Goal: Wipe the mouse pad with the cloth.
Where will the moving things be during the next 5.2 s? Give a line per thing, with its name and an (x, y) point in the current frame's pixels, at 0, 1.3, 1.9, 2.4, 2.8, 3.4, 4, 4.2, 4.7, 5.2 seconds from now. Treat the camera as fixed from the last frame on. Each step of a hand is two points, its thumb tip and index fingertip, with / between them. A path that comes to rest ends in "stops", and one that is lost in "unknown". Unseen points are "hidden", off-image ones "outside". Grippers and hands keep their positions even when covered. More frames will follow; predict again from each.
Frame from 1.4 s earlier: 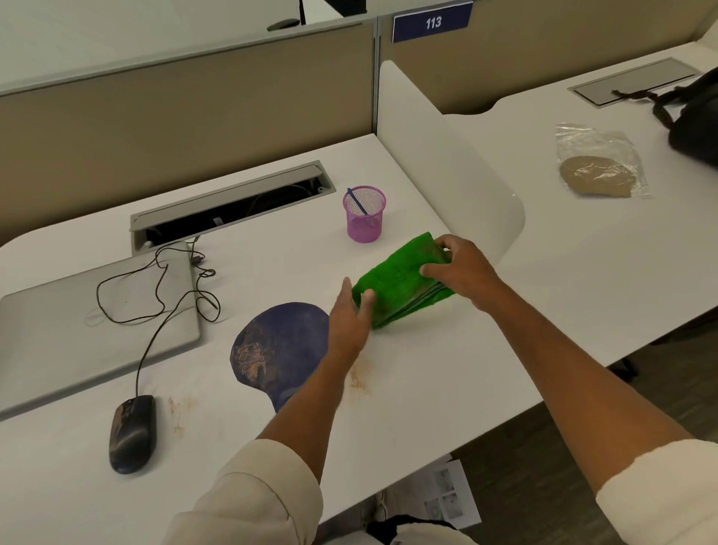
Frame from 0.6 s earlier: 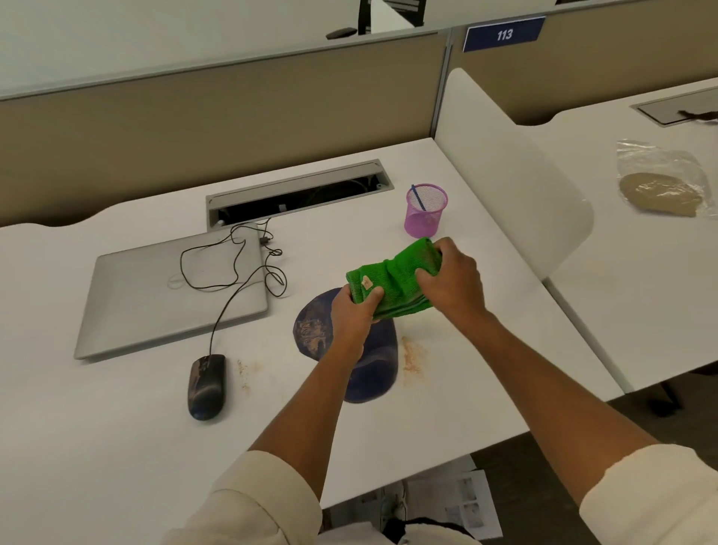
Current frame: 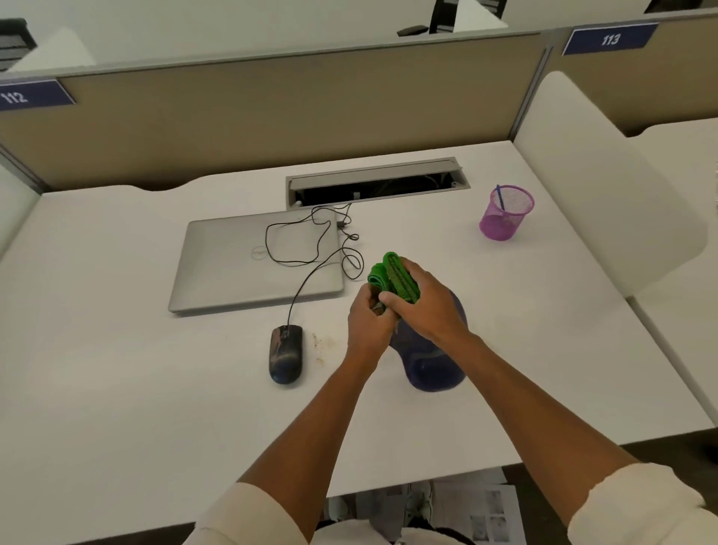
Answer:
green cloth: (394, 279) (411, 319) (403, 322) (391, 285) (406, 331) (385, 283) (375, 301) (379, 274) (404, 334) (391, 300)
left hand: (393, 309)/(392, 295) (421, 366)/(366, 328) stops
right hand: (382, 296)/(398, 259) (421, 347)/(413, 308) (409, 343)/(400, 319) (400, 299)/(394, 286) (402, 348)/(399, 330) (389, 295)/(385, 284) (382, 315)/(378, 302) (383, 291)/(380, 278) (416, 334)/(399, 338) (391, 314)/(384, 287)

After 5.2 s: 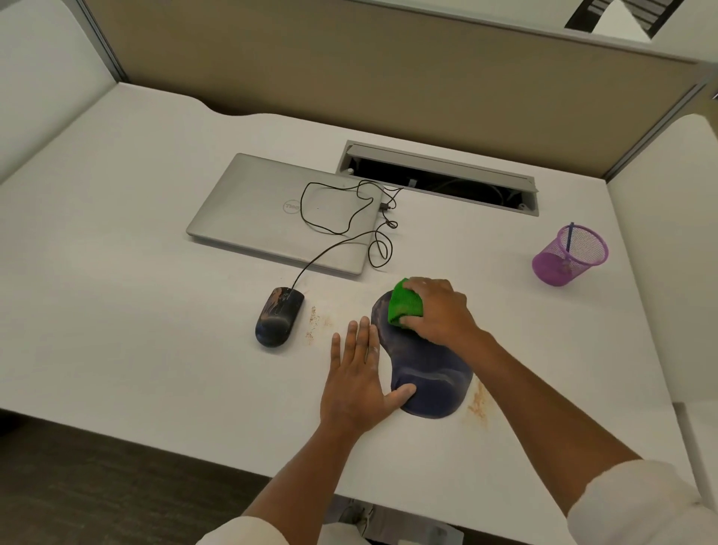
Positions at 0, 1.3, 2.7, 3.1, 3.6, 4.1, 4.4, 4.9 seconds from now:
green cloth: (406, 303) (402, 300) (398, 321) (389, 320) (386, 303) (387, 293) (392, 339) (386, 291)
right hand: (401, 318)/(404, 287) (398, 327)/(399, 290) (409, 336)/(399, 312) (383, 332)/(388, 317) (384, 320)/(386, 309) (383, 308)/(387, 295) (389, 351)/(387, 332) (386, 307)/(386, 293)

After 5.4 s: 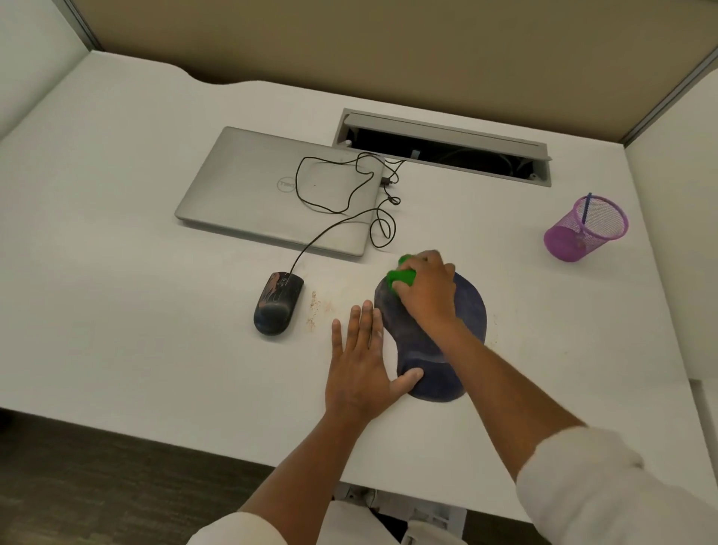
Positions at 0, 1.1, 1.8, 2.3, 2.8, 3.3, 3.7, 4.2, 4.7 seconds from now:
green cloth: (402, 272) (413, 302) (423, 276) (421, 273) (419, 320) (398, 299) (390, 274) (379, 281) (392, 264)
right hand: (402, 280)/(403, 268) (415, 318)/(419, 300) (423, 292)/(428, 276) (418, 288)/(421, 275) (423, 333)/(419, 307) (396, 313)/(394, 290) (394, 287)/(391, 272) (393, 294)/(389, 282) (404, 284)/(396, 277)

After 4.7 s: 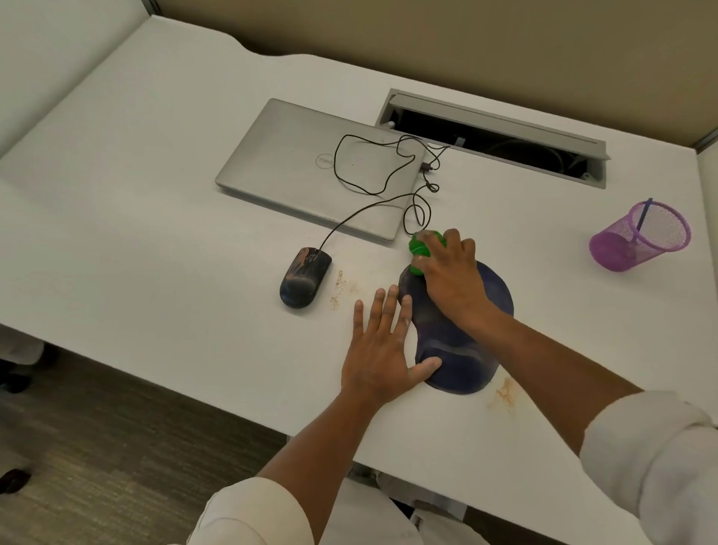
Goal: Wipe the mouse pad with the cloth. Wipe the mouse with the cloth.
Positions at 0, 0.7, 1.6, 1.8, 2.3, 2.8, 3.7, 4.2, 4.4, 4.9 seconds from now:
green cloth: (423, 252) (419, 255) (444, 264) (431, 312) (455, 280) (491, 284) (471, 303) (355, 260) (333, 239) (305, 218)
left hand: (435, 351)/(405, 293) (435, 352)/(405, 294) (435, 353)/(404, 294) (435, 353)/(403, 294) (434, 353)/(403, 294) (437, 356)/(406, 294) (414, 345)/(391, 284) (315, 309)/(271, 263) (314, 298)/(269, 260) (312, 294)/(272, 262)
right hand: (433, 273)/(426, 266) (425, 273)/(419, 269) (452, 275)/(433, 271) (436, 320)/(418, 320) (452, 306)/(440, 280) (493, 302)/(495, 273) (460, 312)/(474, 279) (354, 276)/(362, 236) (334, 255)/(340, 223) (315, 235)/(305, 209)

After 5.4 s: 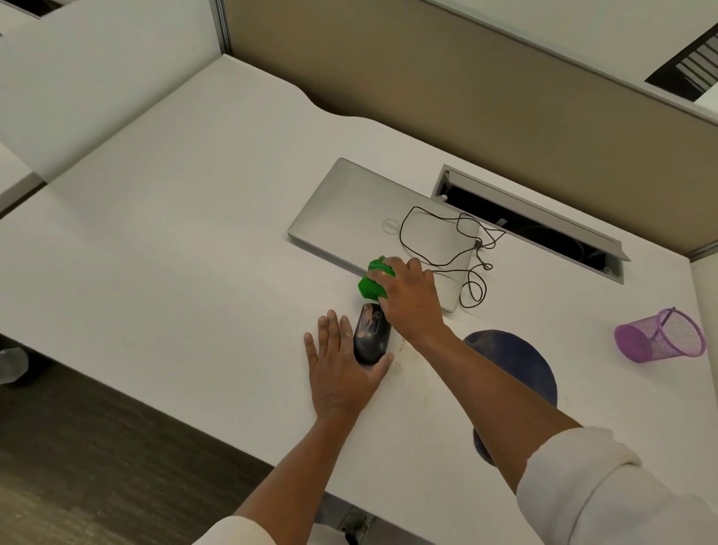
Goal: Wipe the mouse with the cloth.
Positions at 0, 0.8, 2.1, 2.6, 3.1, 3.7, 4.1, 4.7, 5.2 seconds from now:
green cloth: (376, 280) (381, 307) (376, 304) (374, 327) (370, 298) (366, 302) (391, 341) (362, 309) (400, 303)
right hand: (387, 297)/(376, 274) (393, 314)/(372, 299) (375, 308)/(371, 292) (378, 350)/(364, 325) (369, 317)/(361, 297) (369, 321)/(357, 303) (400, 350)/(384, 338) (364, 328)/(350, 313) (404, 320)/(390, 305)

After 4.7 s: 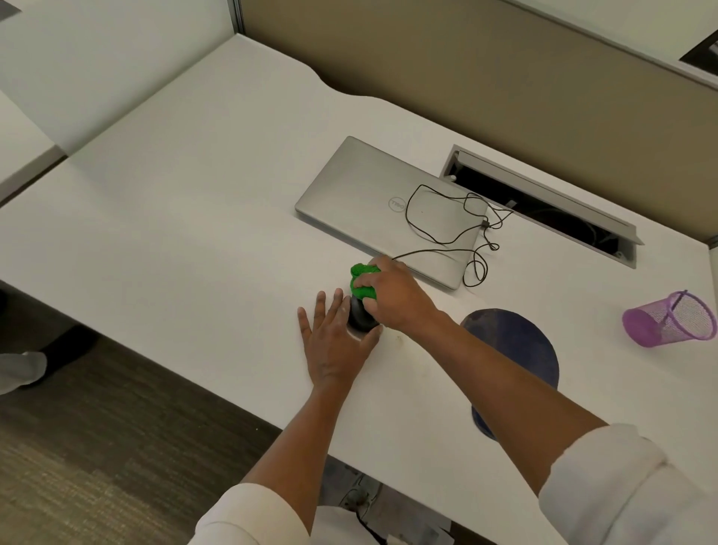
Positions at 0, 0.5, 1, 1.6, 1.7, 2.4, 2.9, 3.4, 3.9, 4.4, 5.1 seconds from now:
green cloth: (365, 281) (402, 276) (384, 281) (383, 285) (384, 275) (387, 278) (383, 289) (384, 282) (387, 280) (389, 286) (406, 317)
right hand: (366, 299)/(353, 285) (406, 293)/(392, 278) (384, 297)/(375, 280) (380, 298)/(373, 282) (382, 288)/(374, 274) (377, 286)/(378, 278) (376, 297)/(382, 284) (375, 289)/(384, 272) (388, 292)/(375, 272) (388, 298)/(375, 286) (405, 323)/(393, 301)

